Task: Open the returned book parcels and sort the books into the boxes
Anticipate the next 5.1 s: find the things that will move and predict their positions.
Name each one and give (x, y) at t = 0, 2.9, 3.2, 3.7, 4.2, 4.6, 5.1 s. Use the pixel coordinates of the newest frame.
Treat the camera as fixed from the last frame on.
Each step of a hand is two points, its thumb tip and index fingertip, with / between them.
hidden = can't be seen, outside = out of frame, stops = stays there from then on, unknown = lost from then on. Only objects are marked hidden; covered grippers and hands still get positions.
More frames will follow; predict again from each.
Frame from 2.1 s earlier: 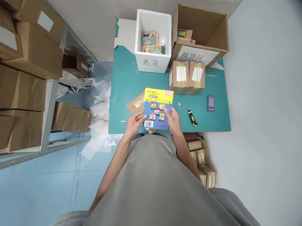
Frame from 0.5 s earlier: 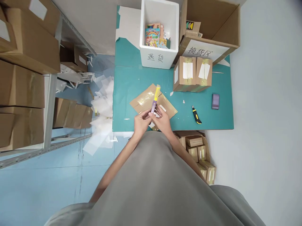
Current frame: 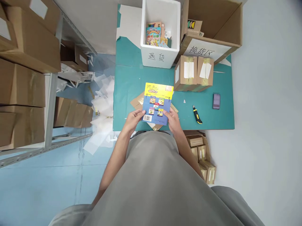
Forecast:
yellow and blue comic book: (157, 104) (160, 112) (158, 97) (160, 52) (197, 31) stops
flattened cardboard box: (140, 104) (140, 104) (140, 104) (140, 104) (140, 104) (154, 104) (153, 102)
left hand: (146, 111)/(148, 110) (161, 111)/(159, 110) (152, 90)/(151, 89) (154, 38)/(151, 34) (197, 28)/(192, 20) (145, 104)/(141, 104) (144, 109)/(140, 110)
right hand: (164, 110)/(161, 105) (167, 101)/(164, 103) (166, 86)/(164, 83) (177, 45)/(178, 43) (221, 28)/(218, 29) (176, 100)/(177, 101) (174, 110)/(175, 110)

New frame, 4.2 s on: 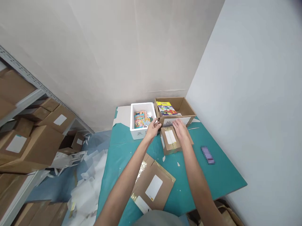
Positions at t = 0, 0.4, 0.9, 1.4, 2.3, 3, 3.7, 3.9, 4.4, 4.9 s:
flattened cardboard box: (151, 185) (149, 182) (148, 179) outside outside hidden hidden hidden hidden hidden
left hand: (162, 126)/(159, 120) (139, 186)/(135, 187) (138, 194)/(134, 197) outside/(166, 217) unknown
right hand: (176, 121)/(175, 119) (169, 169)/(172, 169) (171, 184)/(173, 183) outside unknown

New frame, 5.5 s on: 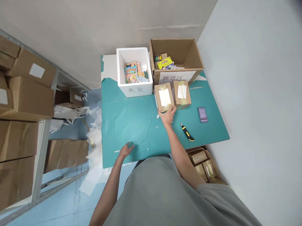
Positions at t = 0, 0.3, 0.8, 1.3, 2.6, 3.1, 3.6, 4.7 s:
taped cardboard parcel with white labels: (164, 98) (158, 121) (150, 133) (149, 135) (150, 141) (150, 137) (149, 138) (151, 139)
left hand: (135, 145)/(131, 142) (137, 140)/(131, 133) (138, 151)/(136, 140) (132, 147)/(133, 143) (129, 149)/(132, 147) (137, 157)/(136, 151) (133, 155)/(134, 152) (130, 148)/(132, 148)
right hand: (160, 111)/(173, 105) (160, 140)/(168, 127) (157, 150)/(162, 140) (160, 145)/(162, 141) (167, 145)/(165, 143) (162, 152)/(161, 147) (164, 150)/(163, 146) (164, 144)/(165, 141)

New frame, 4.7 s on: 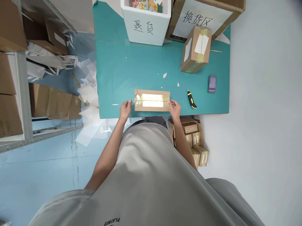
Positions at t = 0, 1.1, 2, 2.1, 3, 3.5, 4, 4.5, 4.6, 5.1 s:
taped cardboard parcel with white labels: (152, 101) (155, 100) (133, 101) (135, 101) (150, 100) (153, 99) (153, 92) (152, 103) (153, 101) (157, 95)
left hand: (130, 99)/(133, 102) (142, 106)/(141, 101) (118, 108)/(116, 105) (119, 108)/(117, 104) (137, 114)/(136, 111) (138, 101)/(136, 102) (137, 81)/(134, 86) (137, 102)/(135, 104) (137, 101)/(135, 102) (160, 80)/(157, 71)
right hand: (169, 101)/(169, 101) (170, 104)/(173, 102) (121, 124)/(118, 109) (131, 117)/(131, 103) (164, 112)/(165, 112) (170, 100)/(170, 102) (169, 82)/(170, 87) (169, 102)/(168, 105) (169, 102)/(168, 104) (191, 75)/(194, 73)

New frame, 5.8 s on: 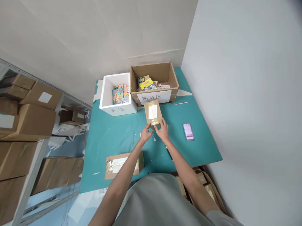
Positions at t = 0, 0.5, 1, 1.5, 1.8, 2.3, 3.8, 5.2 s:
taped cardboard parcel with white labels: (153, 114) (145, 111) stops
black and yellow utility knife: (169, 154) (169, 154) (164, 154) (127, 164) (117, 169) (114, 168) (151, 159) (137, 169)
left hand: (154, 130)/(151, 123) (134, 136)/(130, 131) (116, 161)/(105, 155) (112, 173)/(115, 158) (109, 176)/(114, 160) (109, 172)/(114, 159) (114, 169)/(115, 158) (112, 168)/(115, 164)
right hand: (155, 126)/(160, 119) (158, 140)/(164, 132) (162, 152)/(164, 148) (124, 166)/(127, 160) (114, 172)/(118, 165) (112, 171)/(117, 166) (149, 163)/(148, 160) (130, 174)/(138, 161)

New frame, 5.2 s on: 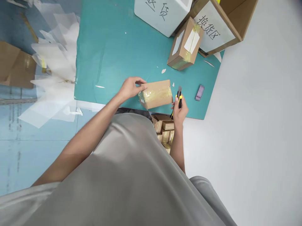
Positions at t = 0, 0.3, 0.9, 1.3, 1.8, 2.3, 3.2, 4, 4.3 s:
taped cardboard parcel with white labels: (156, 95) (157, 94) (156, 95) (157, 95) (157, 95) (160, 100) (152, 95) (149, 92) (148, 92)
black and yellow utility knife: (179, 99) (153, 99) (151, 102) (153, 111) (150, 101) (151, 110) (167, 103) (163, 98) (163, 98)
left hand: (147, 88)/(147, 85) (148, 88)/(147, 85) (148, 89)/(146, 85) (149, 88)/(147, 85) (150, 89)/(147, 86) (153, 94)/(150, 91) (147, 85)/(145, 83) (160, 99)/(163, 92) (158, 99)/(163, 91)
right hand: (175, 100)/(177, 93) (151, 102)/(154, 94) (149, 103)/(151, 96) (153, 113)/(154, 106) (151, 104)/(151, 98) (153, 114)/(154, 110) (164, 102)/(165, 105) (163, 101)/(166, 94) (164, 101)/(166, 96)

